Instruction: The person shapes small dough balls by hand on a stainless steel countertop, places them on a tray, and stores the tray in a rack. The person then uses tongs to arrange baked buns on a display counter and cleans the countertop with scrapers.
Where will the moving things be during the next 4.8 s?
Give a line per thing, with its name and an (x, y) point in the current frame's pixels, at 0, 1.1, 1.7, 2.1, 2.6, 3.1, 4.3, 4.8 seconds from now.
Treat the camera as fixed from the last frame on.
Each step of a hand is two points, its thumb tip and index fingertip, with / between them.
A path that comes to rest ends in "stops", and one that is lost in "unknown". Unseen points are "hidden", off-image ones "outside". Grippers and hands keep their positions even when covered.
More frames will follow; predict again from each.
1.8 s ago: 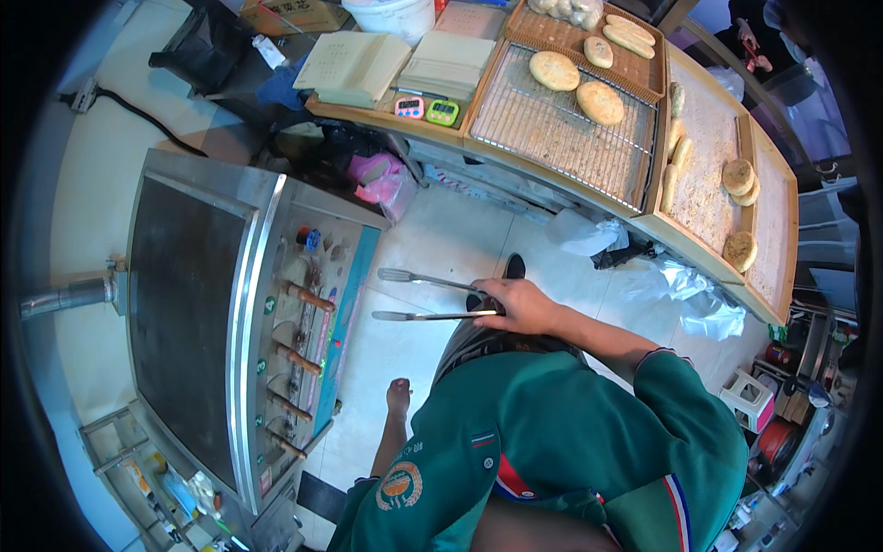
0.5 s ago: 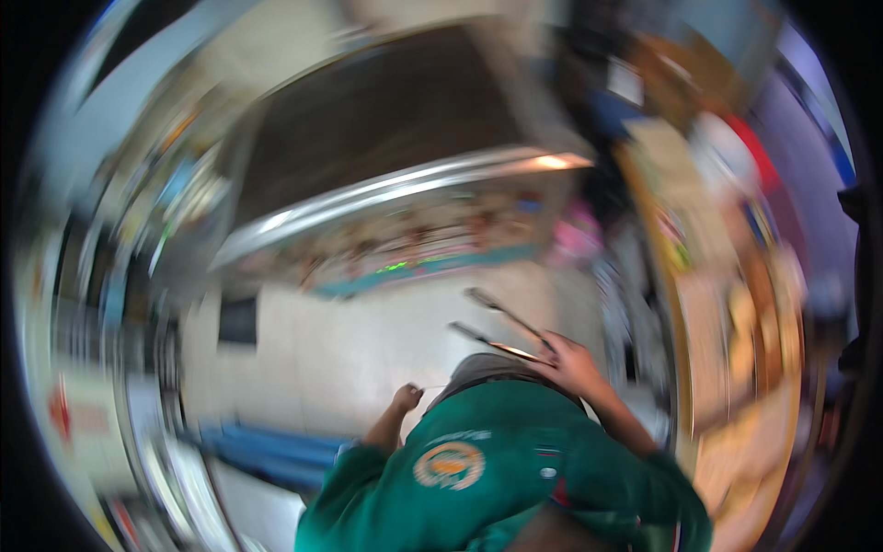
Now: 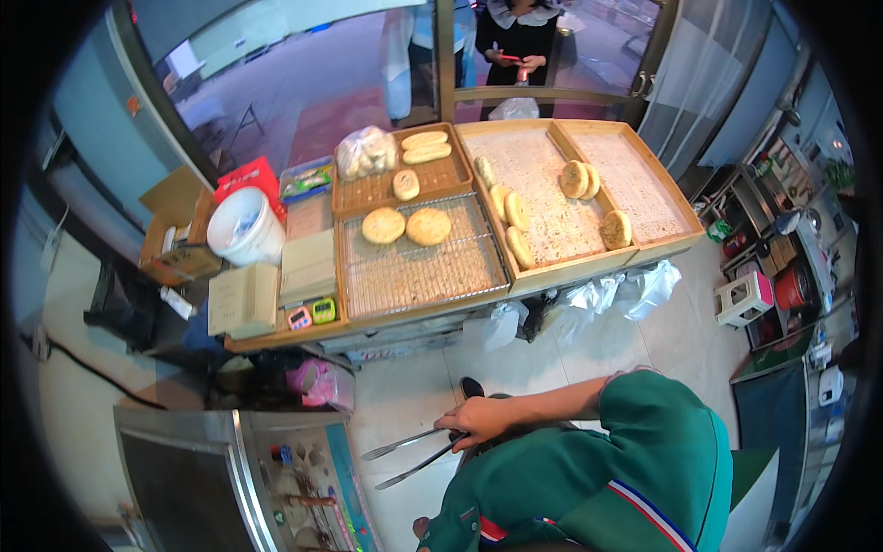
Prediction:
metal serving tongs: (418, 453) (419, 428) (406, 463) (410, 474) (411, 473) (410, 468) (409, 481) (419, 467)
left hand: (421, 500)/(424, 502) (417, 498)/(420, 499) (439, 530)/(440, 529) (443, 533)/(444, 531) (444, 530)/(446, 527) (453, 531)/(450, 531) (443, 526)/(448, 530) (457, 521)/(461, 525)
right hand: (457, 452)/(440, 428) (460, 430)/(446, 404) (447, 456)/(423, 434) (447, 466)/(423, 446) (450, 464)/(425, 443) (450, 460)/(424, 438) (452, 465)/(423, 447) (458, 454)/(426, 439)

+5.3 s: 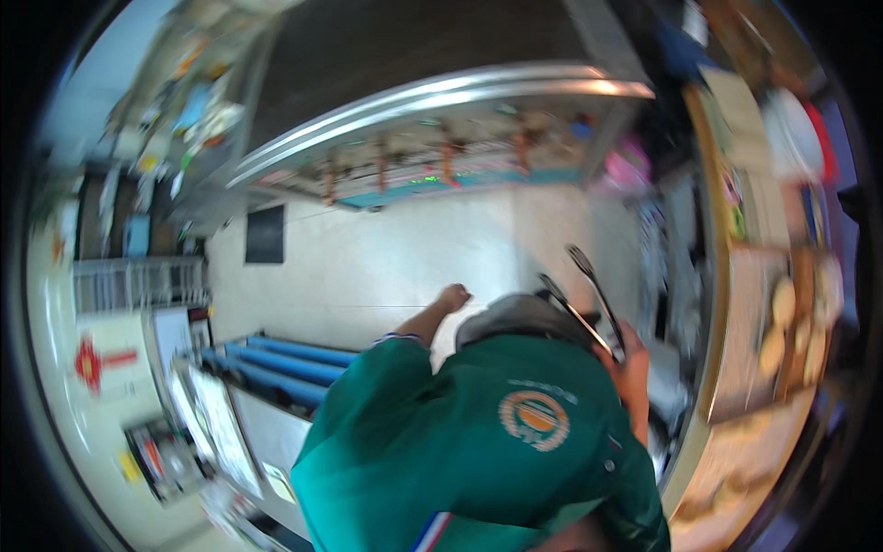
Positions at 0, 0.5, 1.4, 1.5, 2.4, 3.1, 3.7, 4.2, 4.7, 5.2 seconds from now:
metal serving tongs: (586, 304) (572, 271) (489, 285) (497, 288) (597, 313) (613, 332) (611, 332) (611, 333) (678, 342) (737, 389)
left hand: (472, 296)/(465, 297) (462, 299)/(455, 301) (454, 345)/(448, 349) (454, 341)/(448, 344) (499, 269)/(494, 270) (525, 270)/(522, 269) (537, 274)/(535, 270) (481, 267)/(485, 262) (493, 270)/(490, 272) (545, 286)/(540, 286)
right hand: (596, 348)/(618, 318) (590, 316)/(600, 284) (530, 314)/(524, 277) (536, 317)/(534, 281) (589, 358)/(617, 337) (601, 368)/(627, 353) (599, 366)/(627, 348) (597, 369)/(625, 353) (655, 377)/(659, 365) (716, 410)/(716, 398)

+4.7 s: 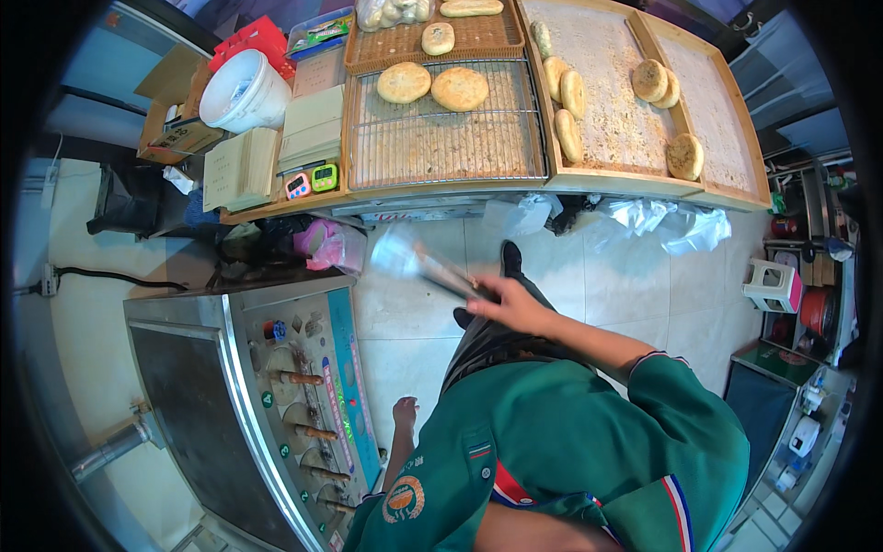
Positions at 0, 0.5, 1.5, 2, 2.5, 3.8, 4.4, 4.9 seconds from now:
metal serving tongs: (435, 272) (500, 152) (600, 128) (602, 122) (600, 124) (495, 51) (504, 33) (574, 56)
left hand: (412, 399)/(416, 399) (421, 361)/(423, 363) (428, 318)/(428, 321) (432, 316)/(433, 320) (429, 316)/(431, 320) (436, 335)/(437, 337) (427, 333)/(428, 336) (420, 319)/(420, 321)
right hand: (469, 306)/(467, 284) (521, 190)/(514, 180) (615, 163)/(628, 146) (622, 158)/(630, 145) (618, 159)/(627, 146) (505, 56)/(500, 71) (504, 34)/(499, 45) (580, 68)/(569, 75)

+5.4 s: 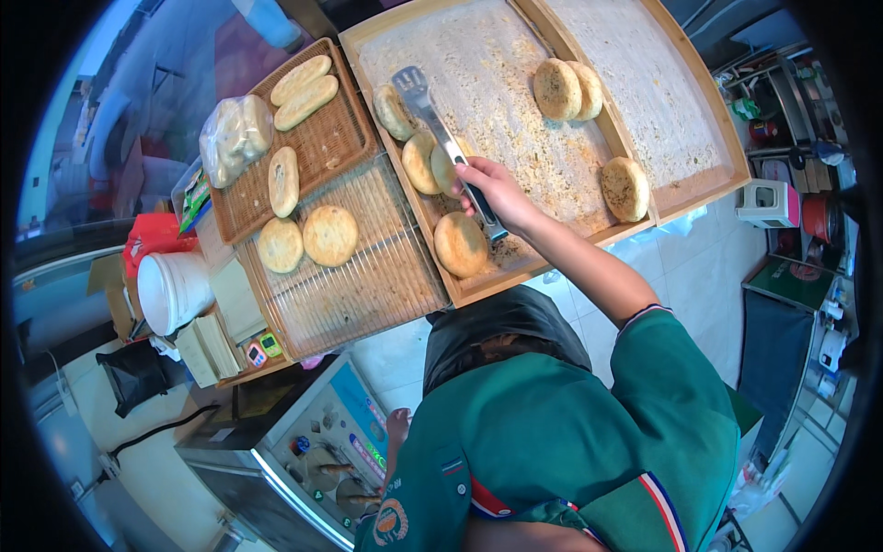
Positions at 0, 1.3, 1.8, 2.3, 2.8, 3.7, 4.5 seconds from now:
metal serving tongs: (446, 146) (600, 195) (595, 184) (589, 185) (584, 180) (578, 179) (576, 178)
left hand: (405, 409)/(404, 410) (399, 385)/(403, 385) (411, 397)/(413, 397) (410, 394)/(416, 396) (411, 392)/(414, 395) (408, 378)/(417, 381) (411, 377)/(418, 378)
right hand: (460, 165)/(454, 170) (594, 225)/(575, 224) (592, 207)/(575, 215) (585, 208)/(571, 214) (579, 205)/(568, 216) stops

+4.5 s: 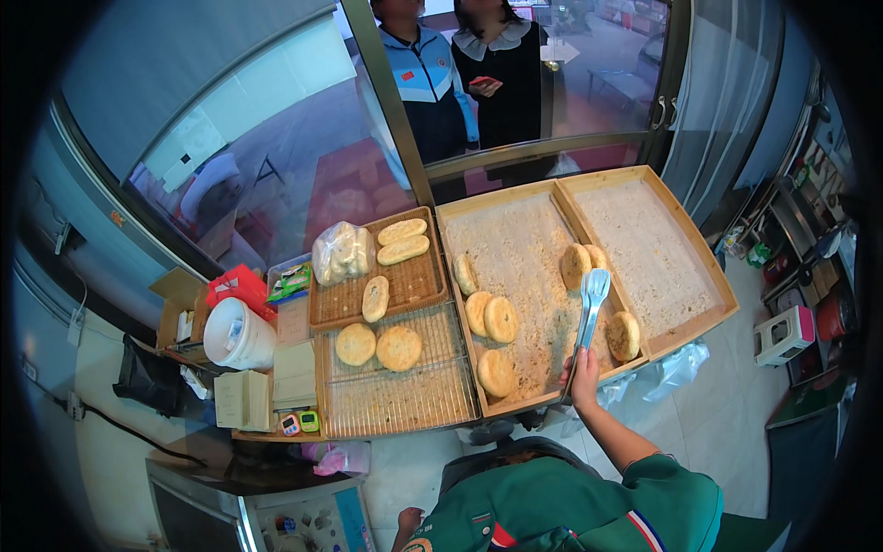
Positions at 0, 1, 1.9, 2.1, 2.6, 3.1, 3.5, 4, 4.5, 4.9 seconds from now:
right hand: (582, 348)/(575, 358) (582, 348)/(575, 358) (586, 347)/(575, 357) (585, 347)/(574, 358) (578, 348)/(573, 349) (582, 347)/(575, 355) (581, 348)/(575, 353) (575, 348)/(573, 350) (565, 355)/(566, 349) (563, 355)/(564, 350)

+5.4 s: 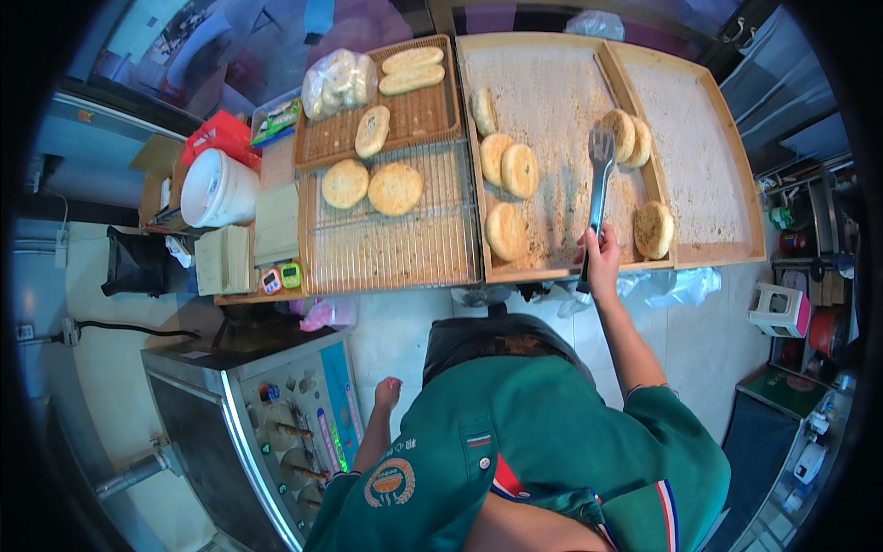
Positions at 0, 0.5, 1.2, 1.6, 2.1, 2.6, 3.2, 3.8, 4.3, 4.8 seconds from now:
metal serving tongs: (596, 203) (594, 203) (597, 204) (599, 200) (579, 191) (507, 194) (360, 392) (337, 403) (311, 389) (294, 379)
left hand: (397, 380)/(401, 384) (409, 375)/(415, 380) (407, 374)/(411, 378) (407, 383)/(413, 385) (413, 384)/(418, 389) (407, 413)/(415, 417) (428, 475)/(432, 473) (430, 487)/(435, 484) (416, 482)/(421, 481) (424, 493)/(424, 489)
right hand: (589, 230)/(587, 224) (585, 230)/(587, 223) (588, 230)/(588, 226) (589, 231)/(588, 223) (574, 215)/(566, 215) (499, 222)/(497, 227) (392, 406)/(387, 381) (367, 428)/(363, 404) (336, 406)/(335, 390) (313, 400)/(319, 388)

